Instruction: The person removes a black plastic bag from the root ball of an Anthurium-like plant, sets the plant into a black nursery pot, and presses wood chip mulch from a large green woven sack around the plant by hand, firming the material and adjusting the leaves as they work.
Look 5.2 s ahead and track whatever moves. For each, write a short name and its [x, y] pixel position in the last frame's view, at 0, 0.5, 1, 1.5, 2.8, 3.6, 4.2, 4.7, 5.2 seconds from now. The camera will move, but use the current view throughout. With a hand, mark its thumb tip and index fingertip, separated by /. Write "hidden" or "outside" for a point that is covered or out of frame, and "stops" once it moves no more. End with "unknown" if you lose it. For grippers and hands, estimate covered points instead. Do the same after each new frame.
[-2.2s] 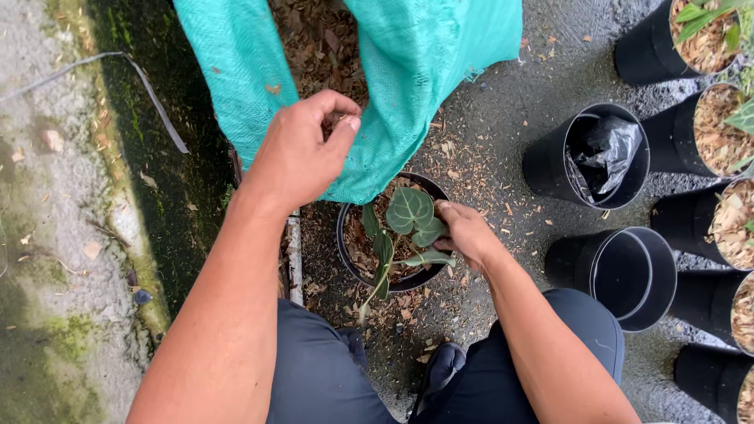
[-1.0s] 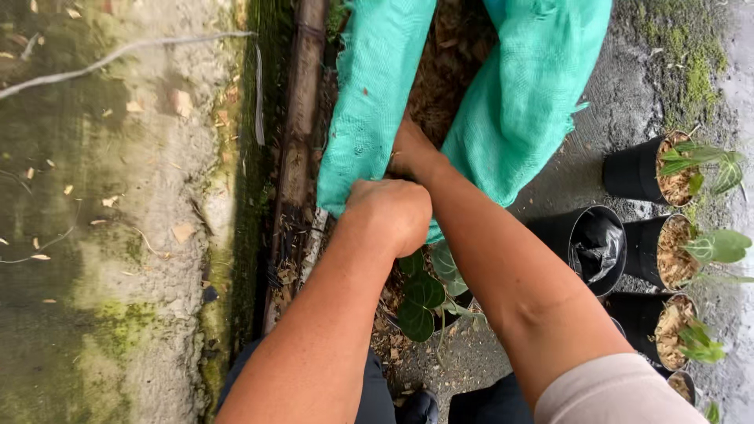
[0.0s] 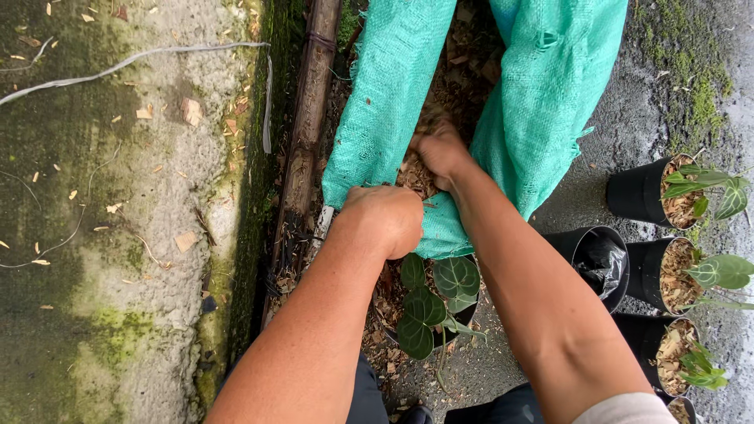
green woven sack: [465, 118] [458, 114] [451, 149] [474, 172] stops
handful of wood chip mulch: [426, 135] [445, 107] [515, 192] [550, 301] [449, 307] [433, 324] hidden hidden hidden
left hand: [400, 236]/[397, 235] [412, 226]/[393, 223] [419, 256]/[415, 238] [481, 347]/[486, 287] [415, 290]/[415, 281] [420, 290]/[419, 282] [427, 299]/[428, 285] [444, 400]/[435, 385] [385, 393]/[406, 339]
right hand: [395, 139]/[394, 123] [425, 111]/[423, 111] [513, 192]/[501, 155] [549, 303]/[538, 269] [439, 316]/[454, 288] [447, 331]/[462, 303] [411, 366]/[424, 339] [422, 354]/[428, 314] [425, 353]/[419, 339]

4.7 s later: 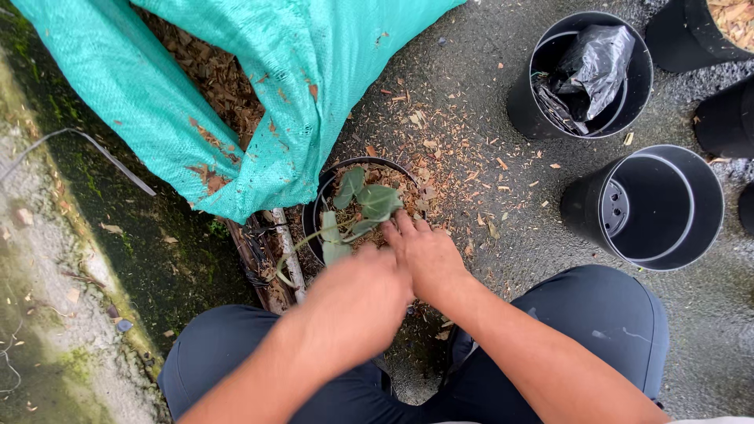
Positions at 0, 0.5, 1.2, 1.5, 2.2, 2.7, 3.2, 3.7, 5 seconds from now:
plant with heart-shaped leaves: [358, 210] [358, 210] [358, 210] [358, 210] [357, 218] [357, 225] [362, 212] [356, 209] [363, 210]
left hand: [392, 300]/[387, 289] [383, 314]/[385, 259] [364, 293]/[346, 253] [366, 292]/[347, 255] [359, 292]/[335, 252] [362, 276]/[327, 250] [341, 267]/[322, 225] [276, 188]/[268, 171] [337, 191]/[329, 179]
right hand: [406, 264]/[393, 226] [409, 262]/[403, 252] [416, 260]/[396, 239] [422, 233]/[406, 217] [413, 220]/[397, 190] [417, 224]/[403, 202] [408, 241]/[402, 222] [404, 185]/[399, 166] [401, 167]/[398, 162]

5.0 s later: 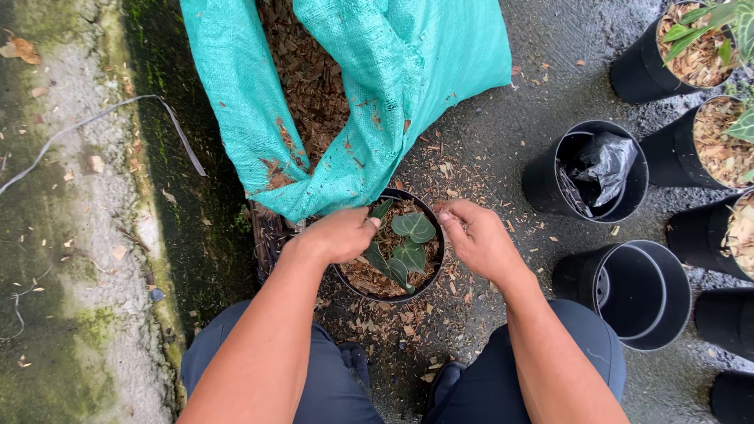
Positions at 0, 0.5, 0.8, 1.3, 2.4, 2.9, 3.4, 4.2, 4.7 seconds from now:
handful of wood chip mulch: hidden hidden hidden hidden [403, 142] [457, 191] [420, 187] hidden hidden
left hand: [375, 222]/[364, 209] [414, 232]/[401, 200] [426, 244]/[412, 206] [451, 259]/[436, 215] [449, 271]/[428, 230] [441, 284]/[422, 254] [435, 303]/[423, 269] [441, 295]/[421, 269] [394, 210]/[393, 202]
right hand: [444, 216]/[439, 211] [348, 117]/[338, 108] [320, 143]/[313, 110] [330, 154]/[330, 138] [400, 150]/[402, 85] [453, 190]/[463, 151] [404, 189]/[399, 164] [399, 221]/[403, 204] [412, 208]/[406, 199]

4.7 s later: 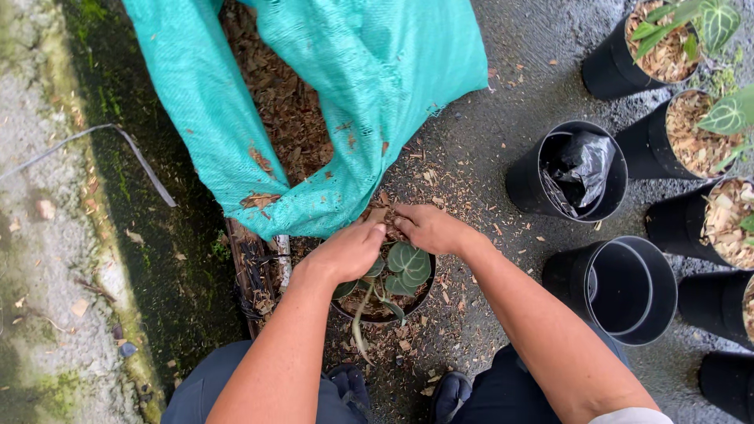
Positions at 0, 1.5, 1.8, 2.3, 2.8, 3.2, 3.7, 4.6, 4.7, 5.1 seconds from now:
plant with heart-shaped leaves: [389, 273] [374, 268] [380, 266] [371, 269] [382, 262] [380, 264] [386, 254] [377, 259] stops
left hand: [379, 223]/[377, 213] [337, 247]/[333, 244] [330, 248]/[335, 239] [347, 254]/[350, 237] [338, 282]/[341, 248] [340, 284]/[333, 253] [340, 336]/[328, 306] [365, 323]/[366, 318] [367, 319]/[369, 309] [367, 320]/[368, 312]
right hand: [398, 219]/[391, 209] [422, 274]/[422, 258] [430, 265]/[426, 249] [430, 264]/[423, 240] [420, 281]/[407, 233] [422, 274]/[409, 236] [430, 306]/[425, 274] [407, 318]/[408, 311] [411, 316]/[412, 311] [410, 320]/[410, 318]

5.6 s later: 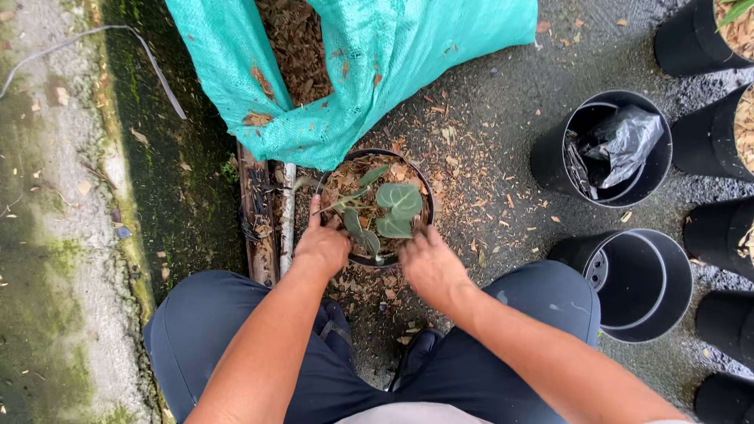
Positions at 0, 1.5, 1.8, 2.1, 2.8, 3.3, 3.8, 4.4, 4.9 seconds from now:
black nursery pot with mulch: [375, 208] [388, 203] [401, 211] [402, 210] [394, 212] stops
plant with heart-shaped leaves: [384, 208] [393, 212] [403, 219] [406, 224] [399, 222] [395, 223] stops
left hand: [337, 252]/[335, 250] [351, 242]/[328, 211] [355, 240]/[335, 205] [354, 235]/[336, 198] [413, 297]/[404, 278] [392, 271]/[400, 238] [367, 268]/[375, 264] [378, 264]/[398, 246] [378, 264]/[392, 252]
right hand: [415, 269]/[410, 253] [396, 275]/[385, 259] [426, 273]/[421, 260] [419, 270]/[413, 259] [444, 266]/[435, 245] [435, 261]/[435, 249] [416, 283]/[408, 269] [446, 266]/[428, 242] [437, 248]/[441, 247]

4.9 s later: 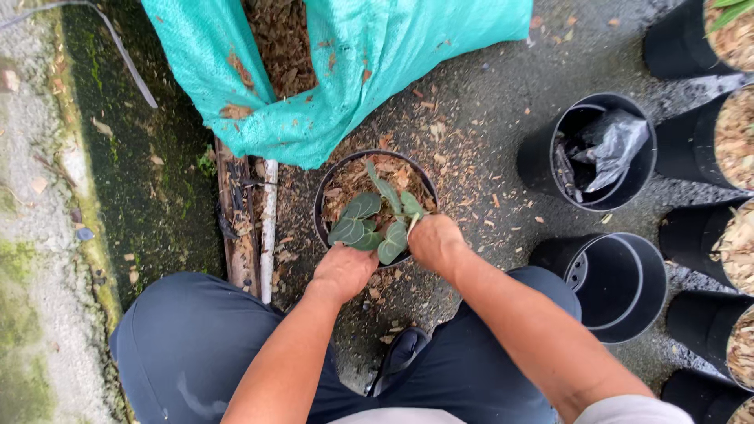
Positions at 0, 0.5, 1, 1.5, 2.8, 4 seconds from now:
plant with heart-shaped leaves: [376, 220] [370, 212] [368, 209] [368, 214] [362, 207] [362, 209]
left hand: [363, 264]/[378, 251] [355, 264]/[370, 241] [355, 268]/[370, 238] [385, 280]/[395, 242] [362, 278]/[370, 225] [365, 275]/[368, 226]
right hand: [422, 248]/[426, 246] [409, 264]/[407, 251] [403, 261]/[405, 261] [432, 277]/[423, 259] [414, 269]/[404, 246] [414, 283]/[405, 256]

